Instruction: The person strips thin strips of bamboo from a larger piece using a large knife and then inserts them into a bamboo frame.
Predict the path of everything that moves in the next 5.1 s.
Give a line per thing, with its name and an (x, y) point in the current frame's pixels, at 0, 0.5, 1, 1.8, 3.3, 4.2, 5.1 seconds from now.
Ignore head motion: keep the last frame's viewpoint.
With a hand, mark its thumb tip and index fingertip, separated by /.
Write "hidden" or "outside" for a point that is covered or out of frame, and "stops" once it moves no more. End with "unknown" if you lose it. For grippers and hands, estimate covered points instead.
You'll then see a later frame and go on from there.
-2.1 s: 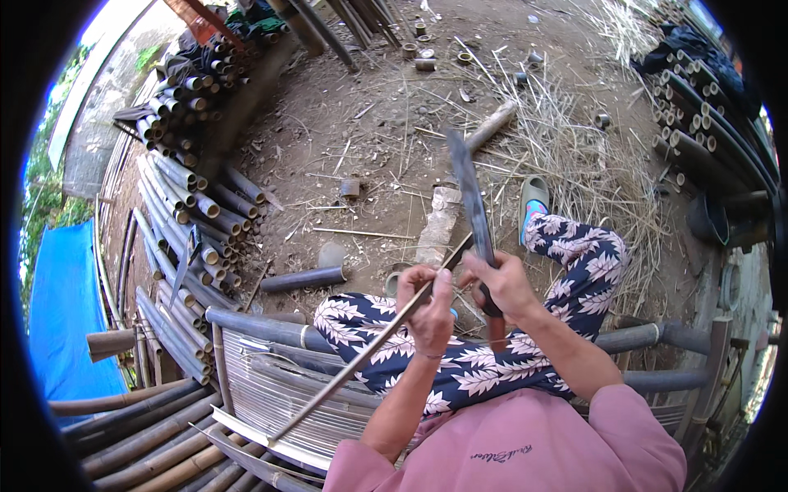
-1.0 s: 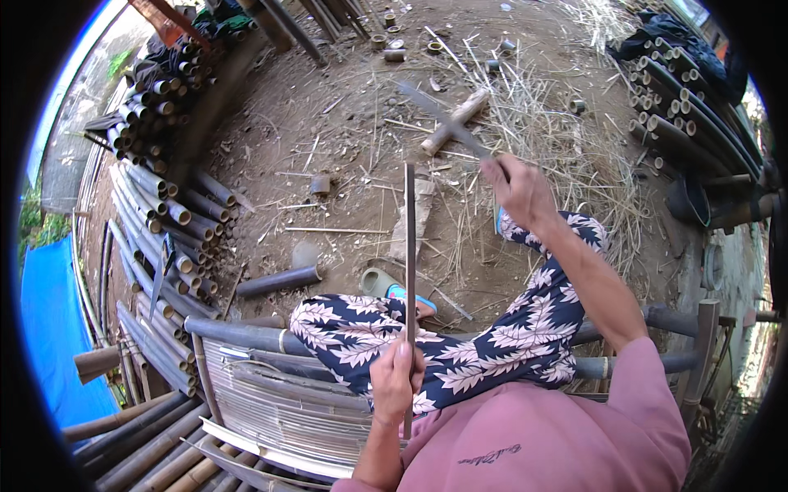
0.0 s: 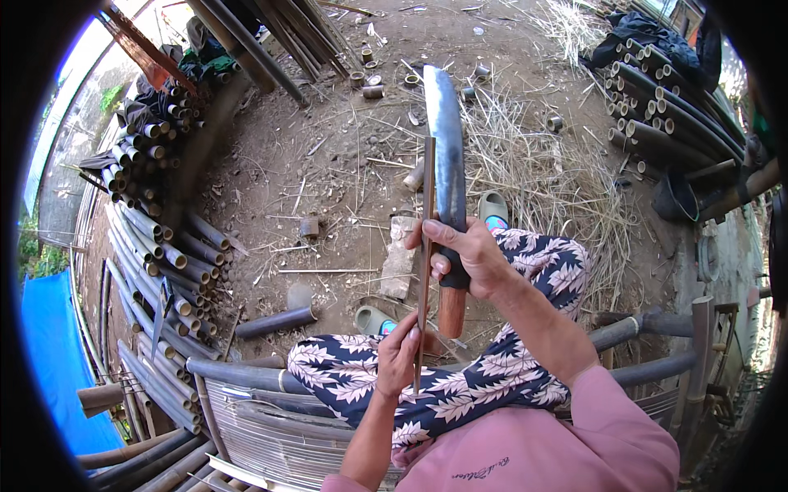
large knife with wooden handle: (451, 191) (402, 196) (432, 235) (391, 251) (380, 276) (398, 270) (407, 277)
thin bamboo strip: (425, 258) (388, 254) (370, 243) (388, 266) (377, 260) (389, 279) (394, 257)
left hand: (414, 330)/(420, 311) (382, 207)/(366, 173) (370, 246)/(364, 238) (395, 267)/(382, 256) (364, 264)/(373, 288) (395, 329)/(409, 331) (404, 325)/(416, 319)
right hand: (430, 223)/(417, 229) (392, 244)/(396, 236) (441, 258)/(436, 260) (412, 274)/(411, 273) (408, 285)/(413, 284) (413, 285)/(425, 273) (424, 283)/(447, 265)

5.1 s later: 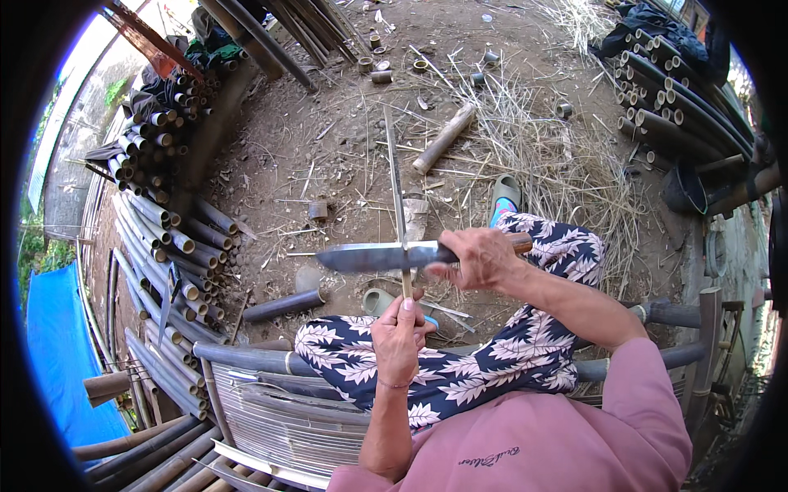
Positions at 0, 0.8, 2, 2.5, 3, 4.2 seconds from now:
large knife with wooden handle: (416, 255) (434, 265) (467, 154) (423, 265) (488, 120) (461, 217)
thin bamboo strip: (403, 234) (433, 257) (446, 250) (424, 237) (425, 285) (415, 358)
left hand: (413, 303)/(425, 297) (424, 365)/(435, 363) (434, 347)/(443, 329) (410, 311)/(432, 295) (417, 371)/(433, 349) (434, 305)/(419, 289)
right hand: (433, 260)/(457, 243) (460, 250)/(480, 230) (485, 188)/(499, 194) (447, 287)/(468, 262) (505, 158)/(513, 167) (438, 241)/(441, 257)

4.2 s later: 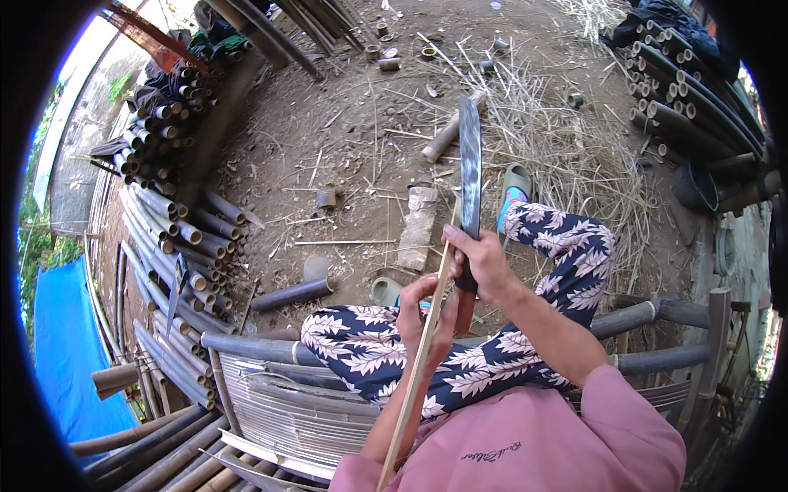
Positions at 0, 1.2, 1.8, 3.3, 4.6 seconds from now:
large knife with wooden handle: (470, 207) (429, 236) (467, 169) (422, 217) (425, 217)
thin bamboo strip: (421, 351) (423, 288) (374, 306) (372, 244) (675, 444)
left hand: (442, 296)/(426, 280) (418, 340)/(439, 335) (375, 309)/(387, 315) (377, 236)/(385, 242) (679, 450)/(682, 448)
right hand: (447, 231)/(450, 247) (451, 263)/(473, 247) (475, 184)/(480, 192) (437, 232)/(442, 227) (590, 432)/(590, 426)

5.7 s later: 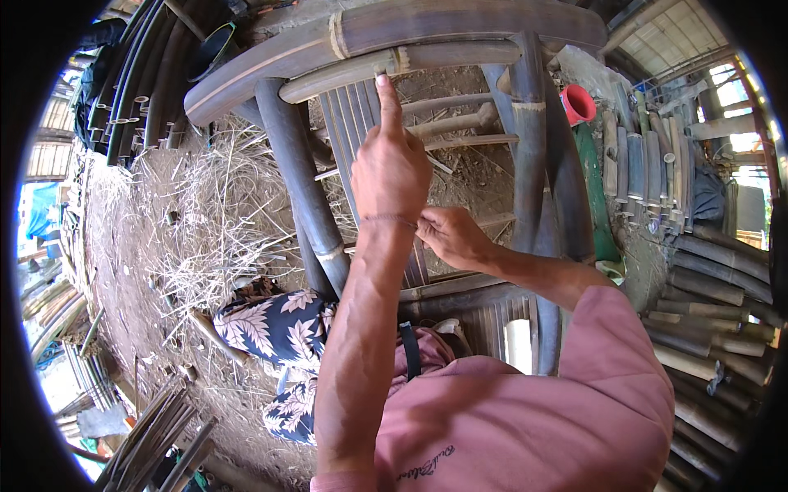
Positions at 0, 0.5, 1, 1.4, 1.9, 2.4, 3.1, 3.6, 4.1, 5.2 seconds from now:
large knife with wooden handle: (282, 374) (282, 374) (282, 374) (282, 374) (282, 374) (291, 339) (251, 381) (249, 395) (270, 418) (272, 420)
thin bamboo strip: (416, 240) (401, 203) (397, 159) hidden hidden hidden hidden hidden hidden hidden
wide dark split bamboo piece: (375, 448) (375, 448) (375, 448) (375, 448) (375, 448) (372, 447) (327, 466) (268, 424) (271, 426) (264, 425)
left hand: (401, 138)/(382, 83) (388, 130)/(375, 90) (420, 172)/(331, 129) (351, 195)/(328, 171) (337, 416)/(337, 412) (363, 411)/(359, 420) outside (276, 438)/(272, 438) (269, 422)/(268, 421) (272, 422)/(272, 425)
right hand: (410, 223)/(411, 235) (404, 226)/(403, 234) (440, 189)/(455, 194) (409, 300)/(421, 307) (266, 348)/(255, 342) (303, 317)/(291, 313) (269, 386)/(270, 375) (265, 400)/(258, 390) (271, 418)/(261, 407) (272, 419)/(261, 409)

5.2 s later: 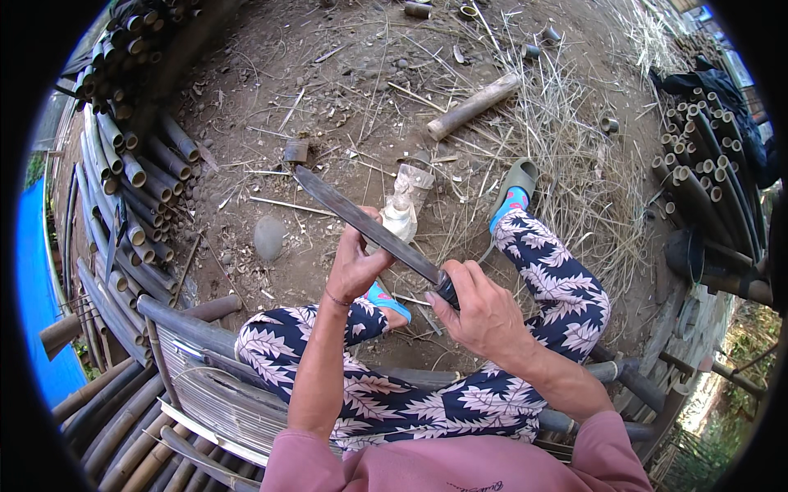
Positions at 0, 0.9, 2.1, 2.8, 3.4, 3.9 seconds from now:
large knife with wooden handle: (392, 244) (426, 218) (465, 197) (405, 223) (411, 229) (414, 232)
wide dark split bamboo piece: (384, 221) hidden (313, 189) stops
thin bamboo strip: hidden hidden (393, 185) (387, 223) (388, 231) (388, 233)
left hand: (391, 248)/(379, 236) (454, 175)/(434, 150) (375, 184)/(368, 165) (399, 229)/(394, 213) stops
right hand: (431, 299)/(450, 275) (432, 252)/(449, 236) (468, 271)/(474, 257) (428, 285)/(445, 269) (431, 294)/(450, 276) (434, 289)/(450, 277)

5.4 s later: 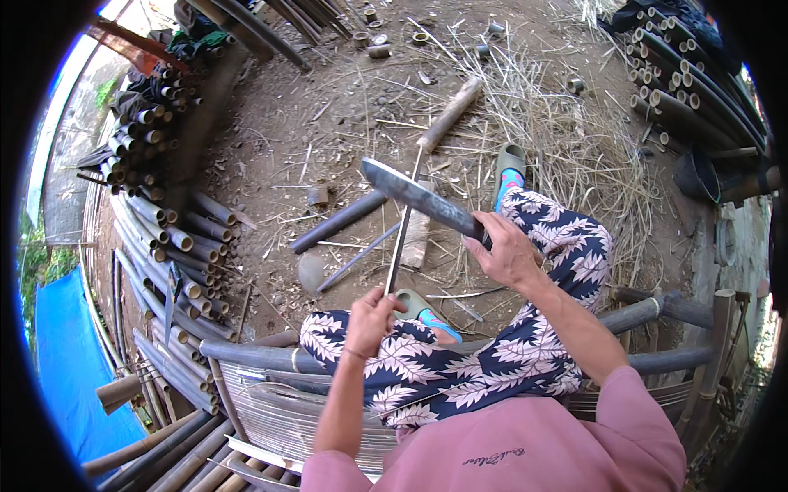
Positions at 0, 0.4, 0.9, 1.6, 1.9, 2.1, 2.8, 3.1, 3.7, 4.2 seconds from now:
large knife with wooden handle: (443, 212) (416, 252) (489, 124) (446, 189) (519, 112) (484, 163) (458, 220) (413, 234) (457, 143) (417, 247)
thin bamboo strip: (404, 228) (412, 249) (426, 278) (442, 264) (440, 283) (448, 282) (429, 358) (406, 284) (425, 297) (414, 289)
left hand: (392, 295)/(398, 290) (416, 324)/(422, 319) (415, 385)/(420, 368) (433, 364)/(434, 335) (423, 400)/(430, 374) (433, 379)/(452, 363) (427, 322)/(411, 293) (409, 338)/(416, 323) (414, 383)/(419, 366) (415, 350)/(417, 324)
right hand: (466, 241)/(475, 214) (436, 287)/(456, 266) (498, 162)/(510, 173) (467, 229)/(486, 221) (520, 148)/(520, 167) (465, 203)/(458, 204) (437, 245)/(436, 258) (439, 266)/(461, 251) (471, 186)/(495, 192) (443, 279)/(468, 260)

